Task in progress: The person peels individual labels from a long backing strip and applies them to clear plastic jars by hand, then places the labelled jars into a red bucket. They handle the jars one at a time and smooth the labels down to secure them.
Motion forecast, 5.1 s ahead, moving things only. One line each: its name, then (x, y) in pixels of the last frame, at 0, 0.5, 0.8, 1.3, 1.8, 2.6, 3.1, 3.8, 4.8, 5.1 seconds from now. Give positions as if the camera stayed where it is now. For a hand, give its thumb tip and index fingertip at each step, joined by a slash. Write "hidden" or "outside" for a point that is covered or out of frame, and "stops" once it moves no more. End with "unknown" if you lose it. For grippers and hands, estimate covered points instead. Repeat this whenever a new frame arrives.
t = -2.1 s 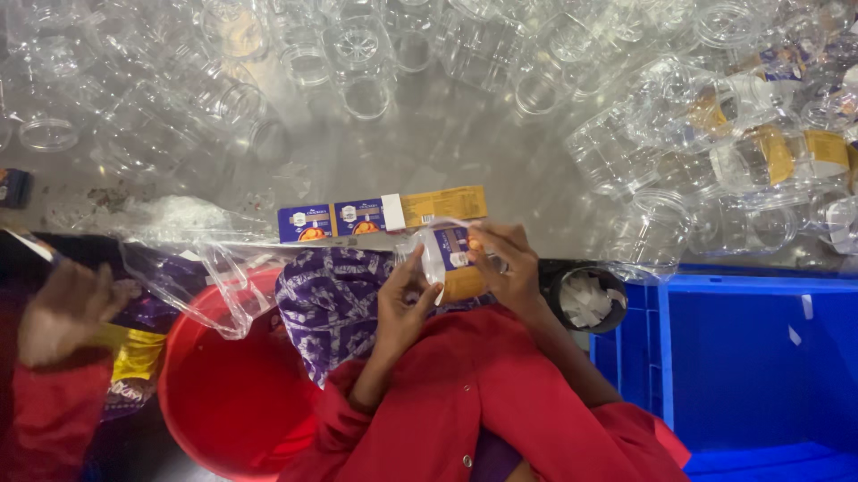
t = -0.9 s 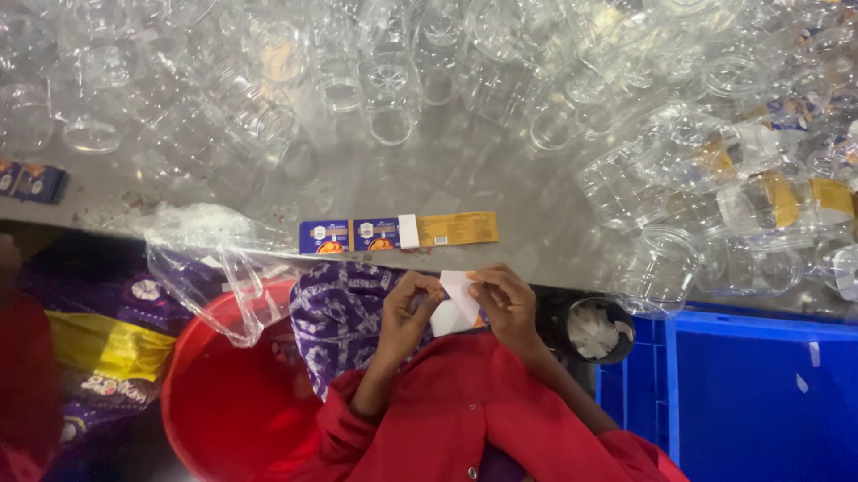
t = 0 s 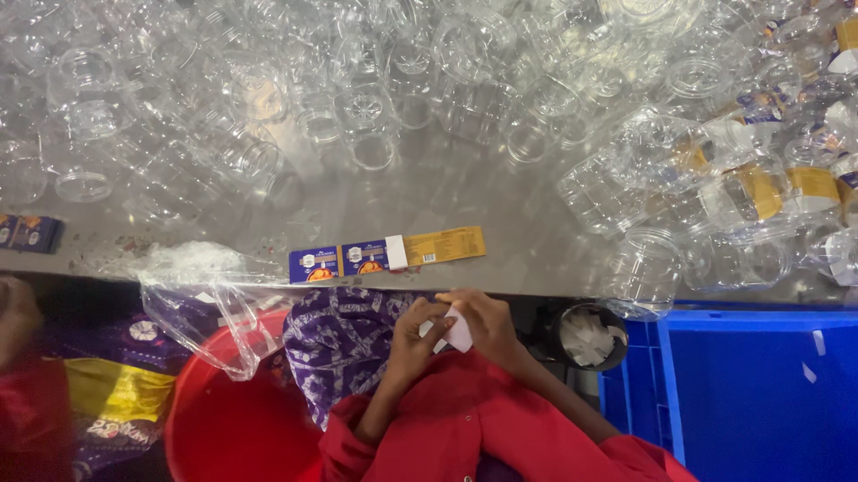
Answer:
purple and yellow label strip: (453, 329) (436, 311) (396, 324) (394, 378) (440, 388) (455, 352) (455, 356) stops
left hand: (451, 322)/(452, 312) (420, 308)/(426, 307) (279, 307)/(287, 306) (337, 295)/(350, 282) (410, 338)/(418, 331) (457, 321)/(456, 315) (455, 322)/(455, 316) stops
right hand: (458, 303)/(449, 297) (447, 345)/(445, 304) (481, 324)/(486, 318) (445, 422)/(441, 389) (483, 343)/(481, 320) (457, 311)/(450, 298) (459, 314)/(459, 299) (463, 318)/(461, 305) (464, 310)/(460, 300) (461, 309)/(456, 307)

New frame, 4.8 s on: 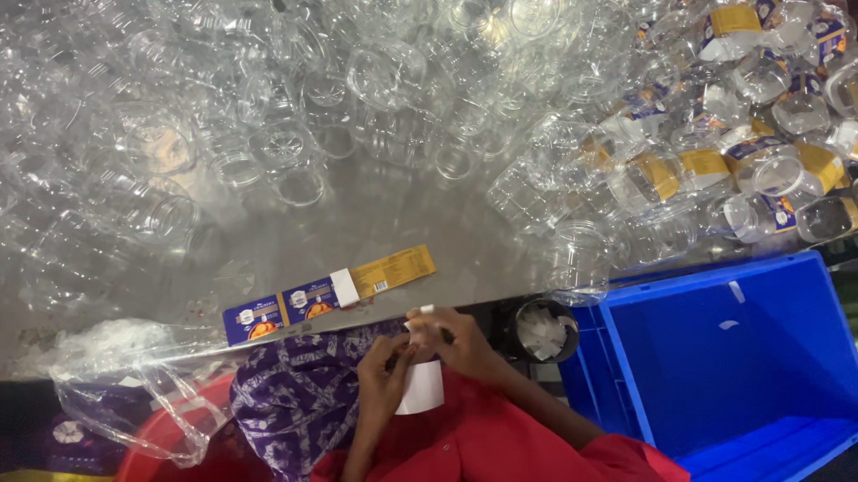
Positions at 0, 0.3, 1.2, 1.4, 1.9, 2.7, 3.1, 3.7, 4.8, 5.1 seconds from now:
purple and yellow label strip: (420, 383) (424, 385) (410, 357) (409, 355) (408, 335) (487, 282) (487, 263) (471, 275) (446, 381) (436, 376)
clear plastic jar: (290, 161) (290, 161) (290, 161) (290, 161) (290, 161) (290, 160) (329, 286) (369, 327) (402, 381) (417, 397)
left hand: (412, 350)/(409, 340) (417, 351)/(415, 342) (403, 342)/(400, 338) (402, 339)/(395, 343) (392, 324)/(376, 312) (317, 174)/(274, 143) (349, 301)/(306, 279) (351, 315)/(324, 323) (385, 374)/(383, 351) (399, 399)/(381, 376)
right hand: (423, 331)/(418, 322) (421, 331)/(415, 329) (529, 325)/(538, 320) (531, 325)/(539, 312) (460, 342)/(467, 322) (503, 269)/(499, 265) (507, 260)/(513, 255) (494, 269)/(492, 265) (435, 361)/(444, 353) (429, 356)/(439, 348)

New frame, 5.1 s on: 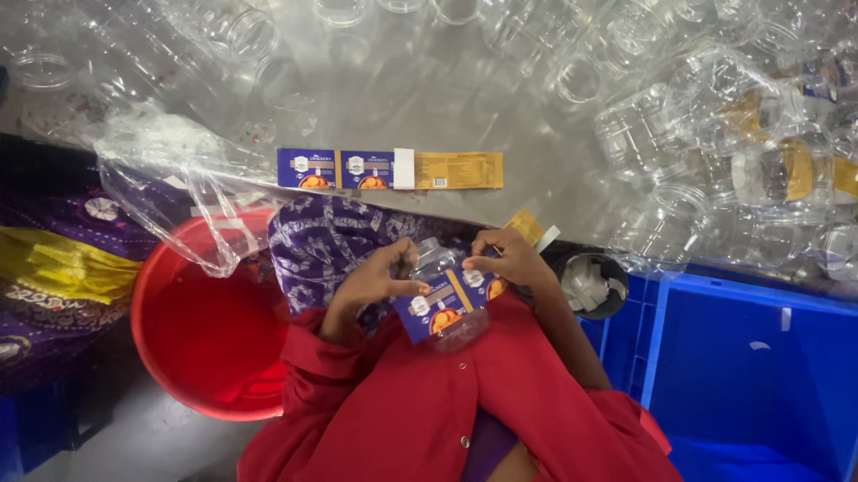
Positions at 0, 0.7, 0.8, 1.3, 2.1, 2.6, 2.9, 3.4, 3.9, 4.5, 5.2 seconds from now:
purple and yellow label strip: (466, 285) (472, 295) (476, 310) (459, 245) (469, 206) (472, 226) (477, 222) (471, 230) (235, 281) hidden hidden
clear plastic jar: (446, 297) (470, 297) (474, 307) (473, 255) (465, 206) (468, 218) (470, 215) (463, 228) (225, 283) (238, 304) hidden
left hand: (424, 293)/(412, 265) (429, 308)/(433, 261) (428, 321)/(435, 270) (435, 294)/(400, 241) (432, 228)/(413, 195) (436, 228)/(423, 208) (443, 230)/(432, 207) (445, 247)/(419, 223) (180, 274)/(164, 286) (186, 246)/(160, 249) (341, 51)/(321, 41)
right hand: (467, 264)/(478, 261) (487, 258)/(453, 223) (498, 275)/(452, 217) (500, 232)/(488, 185) (453, 268)/(467, 263) (464, 260)/(477, 255) (480, 245)/(491, 243) (481, 225)/(527, 194) (852, 261)/outside (737, 234)/(816, 302) (359, 296)/(379, 286)

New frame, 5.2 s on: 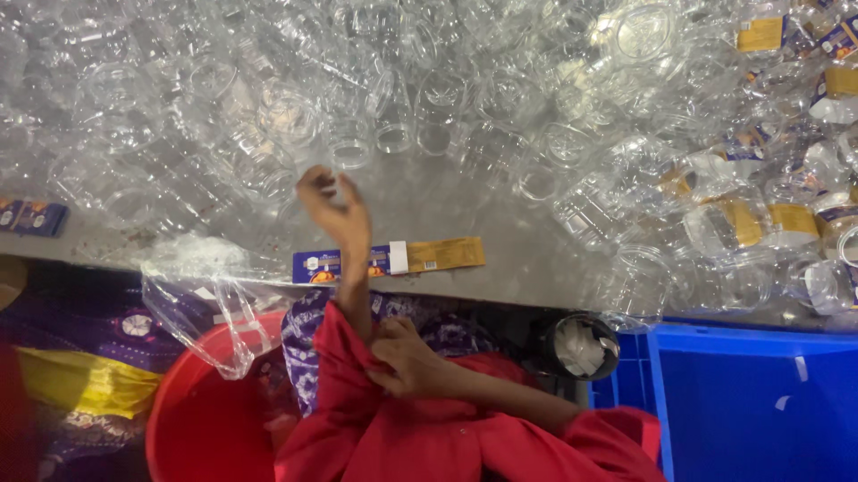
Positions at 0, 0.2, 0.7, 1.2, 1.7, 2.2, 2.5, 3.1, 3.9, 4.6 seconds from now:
purple and yellow label strip: hidden hidden hidden hidden (394, 272) (390, 269) (430, 278) (445, 408) (432, 350) (409, 355)
left hand: (342, 176)/(327, 171) (424, 189)/(423, 178) (119, 199)/(125, 231) (404, 246)/(401, 229) (475, 289)/(466, 268) (460, 276)/(460, 272) (482, 297)/(483, 286) (338, 373)/(352, 361) (442, 333)/(443, 321) (442, 333)/(440, 323)
right hand: (368, 375)/(385, 364) (314, 360)/(325, 352) (338, 469)/(314, 416) (434, 345)/(427, 344) (505, 288)/(501, 285) (479, 284)/(499, 259) (470, 278)/(475, 269) (447, 274)/(469, 260) (443, 327)/(439, 310) (448, 325)/(444, 315)

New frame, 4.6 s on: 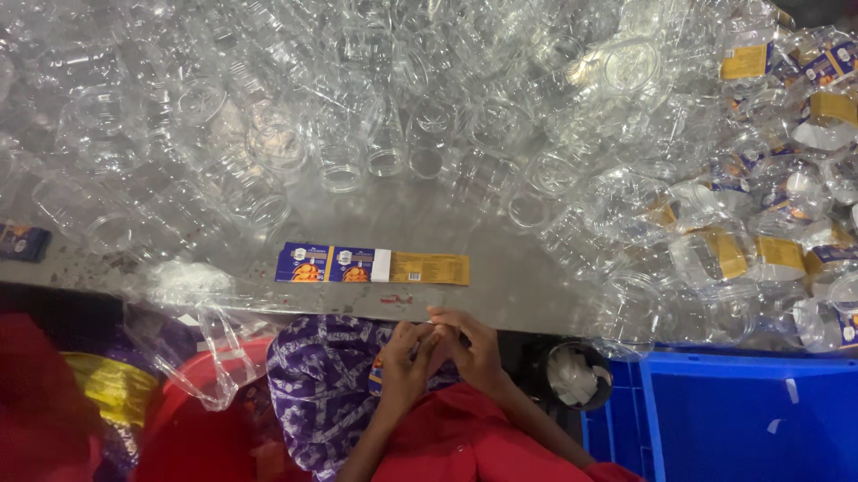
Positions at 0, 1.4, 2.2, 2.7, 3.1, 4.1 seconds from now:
clear plastic jar: (337, 147) (337, 147) (337, 147) (337, 147) (337, 147) (385, 316)
purple and yellow label strip: (402, 359) (442, 382) (443, 354) (453, 332) (568, 296) (522, 285)
left hand: (435, 336)/(433, 326) (444, 347)/(446, 336) (443, 340)/(441, 321) (435, 314)/(421, 297) (348, 187)/(339, 170) (353, 300)/(345, 287)
right hand: (441, 328)/(437, 318) (449, 339)/(450, 316) (568, 346)/(570, 343) (482, 325)/(485, 314) (569, 288)/(559, 284) (547, 289)/(553, 286)

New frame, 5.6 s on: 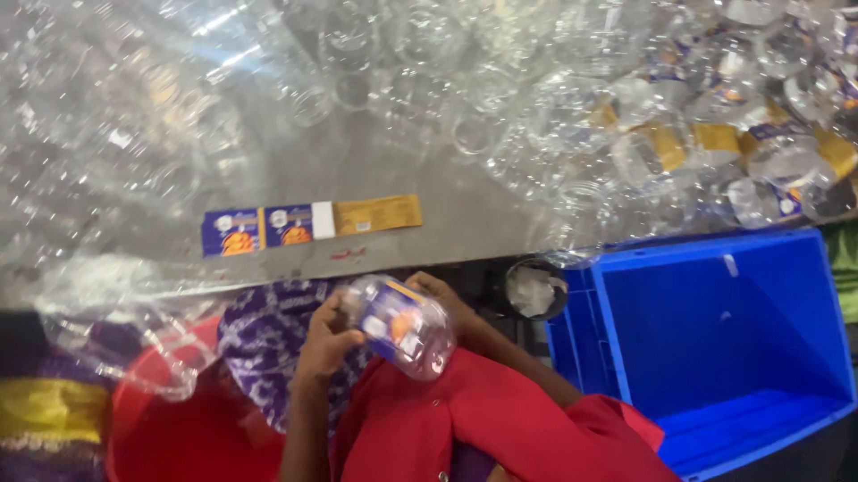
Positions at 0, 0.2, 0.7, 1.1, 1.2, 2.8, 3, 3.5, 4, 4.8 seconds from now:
clear plastic jar: (397, 325) (397, 278) (413, 228) (418, 258) (416, 260) (184, 462) (184, 462) (184, 462) (184, 462) hidden
purple and yellow label strip: (393, 319) (368, 274) (391, 229) (416, 253) (422, 254) (196, 449) hidden hidden hidden hidden
purple and yellow label strip: hidden hidden hidden hidden hidden (403, 261) (393, 292) (402, 328) (411, 316) (414, 304)
left hand: (370, 325)/(362, 297) (346, 293)/(348, 278) (377, 265)/(351, 254) (385, 263)/(372, 264) (382, 263)/(379, 267) (304, 308)/(286, 299) (382, 296)/(376, 276) (389, 302)/(394, 291) (408, 303)/(410, 287) (399, 301)/(400, 283)
right hand: (405, 296)/(400, 292) (418, 266)/(416, 255) (415, 284)/(409, 281) (425, 288)/(420, 276) (437, 276)/(429, 268) (401, 277)/(413, 255) (385, 315)/(382, 287) (408, 282)/(404, 270) (418, 285)/(408, 278) (486, 244)/(474, 230)

